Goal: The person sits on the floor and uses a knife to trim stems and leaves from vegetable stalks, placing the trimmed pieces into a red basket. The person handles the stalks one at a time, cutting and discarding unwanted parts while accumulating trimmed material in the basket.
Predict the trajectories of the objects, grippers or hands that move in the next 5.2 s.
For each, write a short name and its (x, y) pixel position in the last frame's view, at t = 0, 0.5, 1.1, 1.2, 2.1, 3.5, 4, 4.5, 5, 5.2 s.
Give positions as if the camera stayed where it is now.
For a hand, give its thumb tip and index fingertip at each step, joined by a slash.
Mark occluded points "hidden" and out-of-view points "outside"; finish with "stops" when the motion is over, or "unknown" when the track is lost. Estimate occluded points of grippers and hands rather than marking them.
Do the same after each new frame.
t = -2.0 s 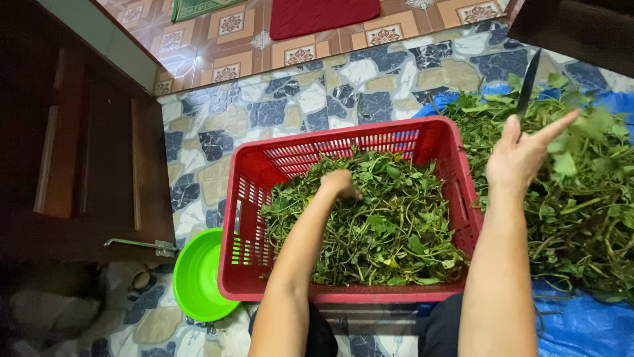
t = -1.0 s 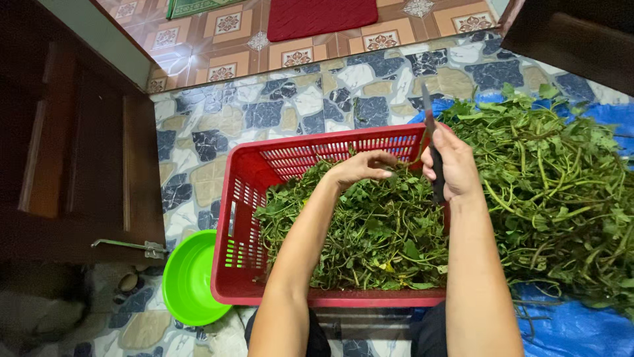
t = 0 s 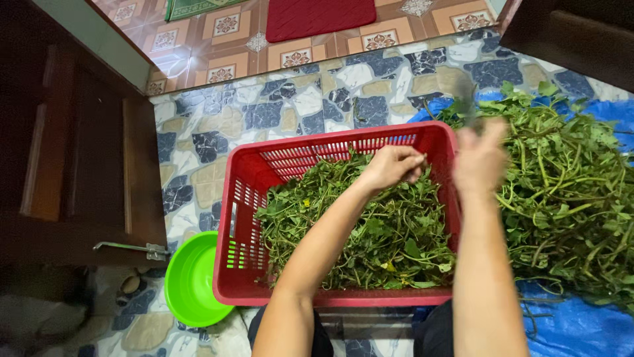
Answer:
black-handled knife: (469, 117) (417, 155) (482, 140) (488, 143) (434, 176) (442, 144) (439, 147) (440, 139) (442, 133) (542, 153)
leafy green vegetable stalk: hidden hidden (402, 180) (409, 168) (399, 141) (419, 143) (409, 145) (425, 148) (445, 139) (522, 134)
left hand: (419, 158)/(423, 162) (376, 132)/(381, 136) (398, 191)/(392, 175) (401, 182)/(397, 172) (392, 151)/(396, 151) (401, 154)/(397, 155) (368, 138)/(363, 149) (423, 152)/(418, 136) (392, 132)/(392, 136) (393, 169)/(384, 139)
right hand: (466, 128)/(488, 120) (412, 161)/(421, 157) (466, 135)/(499, 123) (471, 135)/(498, 123) (415, 154)/(418, 125) (446, 134)/(437, 144) (444, 139)/(431, 141) (421, 153)/(418, 145) (449, 143)/(449, 141) (568, 141)/(542, 146)

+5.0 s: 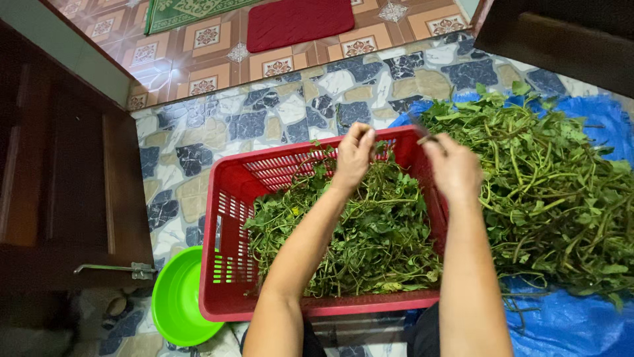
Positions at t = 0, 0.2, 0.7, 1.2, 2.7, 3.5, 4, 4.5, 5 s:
black-handled knife: (424, 134) (520, 149) (430, 162) (429, 154) hidden (396, 139) (487, 118) (421, 130) (502, 106)
leafy green vegetable stalk: (428, 140) (500, 131) hidden hidden hidden hidden hidden hidden hidden
long leafy vegetable stalk: hidden hidden (370, 147) (404, 144) hidden hidden hidden hidden hidden
thick leafy vegetable stalk: hidden hidden hidden hidden (410, 149) (398, 154) (357, 162) (406, 131) (420, 158)
left hand: (375, 136)/(376, 140) (379, 172)/(369, 143) (369, 143)/(373, 142) (391, 192)/(388, 185) (389, 161)/(396, 158) (390, 164)/(393, 153) (352, 147)/(351, 141) (396, 142)/(393, 133) (416, 156)/(409, 154)
right hand: (432, 144)/(431, 142) (544, 136)/(521, 142) (423, 135)/(415, 129) (427, 134)/(414, 126) (478, 123)/(481, 124) (403, 150)/(401, 150) (502, 118)/(474, 127) (433, 139)/(426, 135) (491, 119)/(507, 118)

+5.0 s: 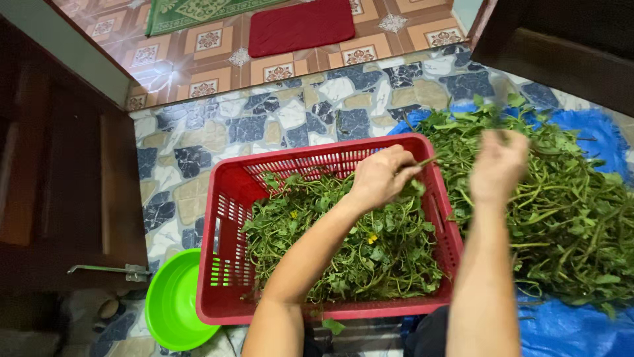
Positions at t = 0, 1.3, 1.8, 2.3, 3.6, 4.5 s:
black-handled knife: (498, 119) (411, 159) (444, 144) (460, 141) hidden (416, 138)
slender leafy vegetable stalk: hidden (368, 149) (399, 165) (410, 159) hidden hidden
curved green vegetable stalk: hidden hidden hidden hidden (376, 152) (390, 159)
left hand: (414, 165)/(407, 163) (372, 150)/(373, 147) (377, 197)/(379, 187) (384, 198)/(391, 165) (374, 150)/(380, 157) (387, 159)/(393, 157)
right hand: (487, 131)/(503, 131) (411, 157)/(401, 141) (457, 137)/(427, 136) (482, 134)/(444, 129) (505, 142)/(554, 131) (412, 161)/(419, 133)

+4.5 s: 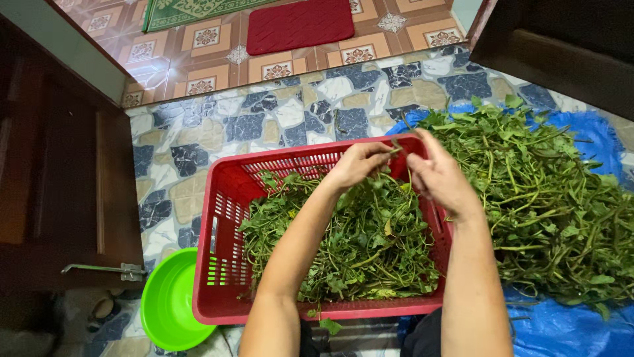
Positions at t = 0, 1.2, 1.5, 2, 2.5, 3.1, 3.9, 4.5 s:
black-handled knife: (414, 137) (424, 158) (470, 140) (464, 143) (476, 142) (462, 144) (488, 177) (460, 158)
curved green vegetable stalk: (388, 159) (394, 162) (425, 167) (426, 160) (421, 170) (418, 160) hidden hidden
left hand: (384, 158)/(391, 156) (392, 194)/(393, 186) (382, 197)/(380, 197) (420, 171)/(422, 162) (411, 174)/(409, 141) (411, 174)/(417, 164) (370, 167)/(364, 163) (361, 183)/(357, 185)
right hand: (410, 161)/(417, 132) (429, 145)/(410, 147) (491, 134)/(458, 124) (485, 136)/(449, 129) (499, 134)/(460, 127) (483, 134)/(448, 129) (532, 132)/(515, 141) (469, 135)/(448, 137)

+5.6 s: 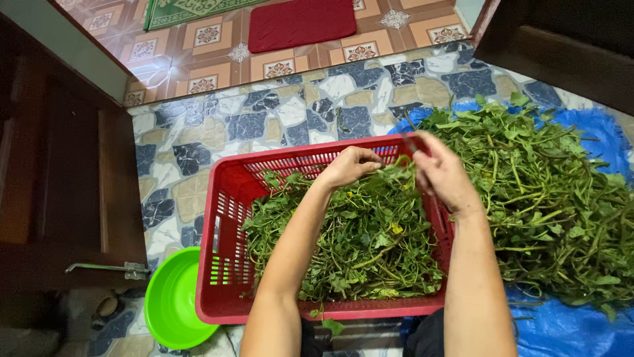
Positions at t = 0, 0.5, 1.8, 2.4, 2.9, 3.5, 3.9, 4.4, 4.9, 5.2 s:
black-handled knife: (416, 151) (386, 159) (388, 164) (453, 134) (404, 153) (423, 186) (450, 182) (399, 199) (414, 170) (414, 191)
leafy green vegetable stalk: (394, 171) (379, 169) (398, 157) hidden hidden hidden hidden hidden hidden hidden
short leafy vegetable sprig: hidden hidden hidden hidden hidden hidden hidden (374, 162) (380, 157) (371, 148)
left hand: (377, 166)/(380, 163) (369, 159)/(369, 155) (381, 158)/(385, 154) (385, 184)/(382, 183) (379, 185)/(377, 186) (377, 167)/(381, 167) (364, 212)/(359, 209) (368, 161)/(376, 163) (360, 167)/(363, 171) (356, 161)/(359, 167)
right hand: (414, 156)/(409, 136) (394, 168)/(394, 171) (394, 167)/(394, 155) (456, 145)/(476, 130) (405, 162)/(405, 157) (417, 159)/(412, 165) (463, 145)/(465, 139) (381, 174)/(373, 160) (415, 157)/(401, 148) (403, 162)/(396, 144)

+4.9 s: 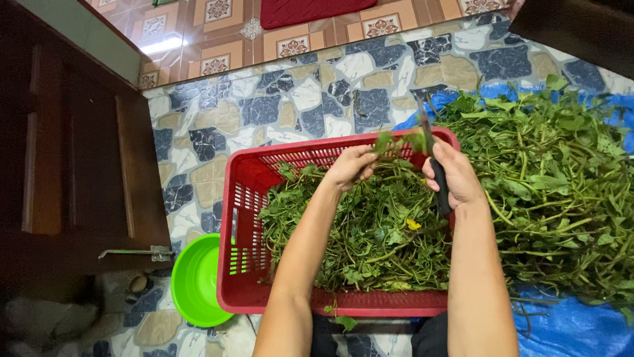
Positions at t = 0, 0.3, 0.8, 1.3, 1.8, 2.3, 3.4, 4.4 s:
black-handled knife: (434, 159) (433, 181) (441, 177) (456, 148) (441, 145) (398, 136) (402, 140) (388, 147)
short leafy vegetable sprig: (398, 144) (389, 133) (420, 129) hidden hidden hidden hidden hidden
thick green vegetable stem: hidden hidden hidden hidden (397, 129) (385, 125) (382, 131) (391, 138)
left hand: (376, 152)/(379, 156) (373, 147)/(375, 152) (381, 147)/(389, 156) (409, 174)/(409, 170) (386, 133)/(386, 125) (372, 134)/(382, 125) (380, 131)/(385, 124) (383, 146)/(391, 145)
right hand: (436, 145)/(421, 134) (422, 151)/(415, 131) (437, 145)/(432, 160) (466, 140)/(451, 135) (443, 134)/(434, 120) (401, 152)/(428, 115) (403, 158)/(419, 122) (395, 164)/(406, 127)

